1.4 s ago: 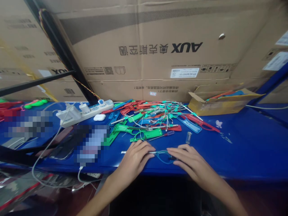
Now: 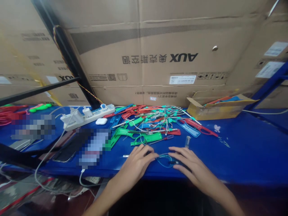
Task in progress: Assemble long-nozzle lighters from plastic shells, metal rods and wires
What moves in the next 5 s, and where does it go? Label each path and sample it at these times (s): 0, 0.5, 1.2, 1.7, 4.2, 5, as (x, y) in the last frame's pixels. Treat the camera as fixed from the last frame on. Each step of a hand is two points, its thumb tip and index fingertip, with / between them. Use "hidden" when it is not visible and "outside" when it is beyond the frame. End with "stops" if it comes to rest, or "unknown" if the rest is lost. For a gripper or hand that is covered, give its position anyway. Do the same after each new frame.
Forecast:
left hand: (152, 159)/(160, 157) (150, 159)/(160, 157) (152, 159)/(161, 157) (151, 159)/(161, 157) (149, 151)/(150, 139) (143, 109)/(143, 109)
right hand: (174, 166)/(166, 152) (174, 166)/(166, 155) (174, 166)/(166, 156) (173, 166)/(166, 158) (183, 179)/(179, 168) (182, 110)/(183, 115)

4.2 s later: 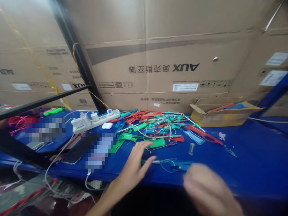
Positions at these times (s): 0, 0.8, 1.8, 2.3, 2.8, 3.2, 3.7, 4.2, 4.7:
small green plastic trigger: hidden hidden hidden hidden (167, 160) (171, 165) stops
left hand: (153, 157)/(154, 144) (147, 115)/(148, 115) (150, 125)/(149, 125) (151, 124)/(151, 124) (166, 163)/(167, 160) (167, 162)/(170, 159) (169, 163)/(164, 163) (169, 163)/(165, 164) (169, 161)/(166, 162)
right hand: (188, 187)/(183, 175) (186, 116)/(187, 121) (178, 127)/(177, 129) (179, 125)/(178, 128) (184, 173)/(179, 167) (186, 174)/(175, 168) stops

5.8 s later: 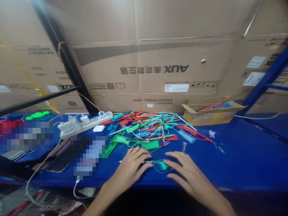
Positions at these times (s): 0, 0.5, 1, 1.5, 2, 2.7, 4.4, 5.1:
metal nozzle rod with green collar and wires: (140, 162) (136, 164) (135, 160) (130, 168) stops
small green plastic trigger: (163, 166) (163, 165) (159, 161) stops
left hand: (151, 164)/(153, 159) (152, 165)/(152, 166) (149, 158)/(148, 159) (141, 133)/(142, 135) (152, 120)/(151, 123) (154, 138)/(152, 132) (154, 129)/(152, 127) (159, 130)/(158, 125)
right hand: (170, 176)/(163, 163) (170, 171)/(164, 162) (174, 162)/(171, 152) (186, 144)/(180, 147) (185, 112)/(183, 114) (185, 125)/(188, 128) unknown

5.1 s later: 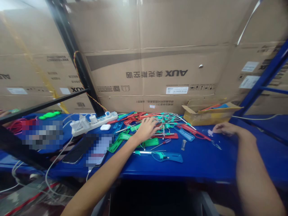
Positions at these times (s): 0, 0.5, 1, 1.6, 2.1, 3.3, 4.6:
clear lighter fuel tank: (184, 145) (184, 145) (178, 141) (166, 130) (165, 126) (167, 126) (168, 126)
left hand: (160, 128)/(160, 124) (183, 161)/(183, 148) (181, 156)/(175, 148) (166, 130)/(165, 132) (166, 129)/(166, 127) (166, 130)/(166, 128) (168, 128)/(169, 125)

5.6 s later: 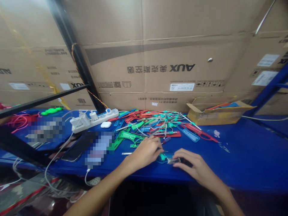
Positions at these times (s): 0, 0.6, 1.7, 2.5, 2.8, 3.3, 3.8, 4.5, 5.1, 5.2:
left hand: (163, 150)/(162, 152) (162, 155)/(163, 157) stops
right hand: (174, 163)/(173, 161) (175, 161)/(169, 157) stops

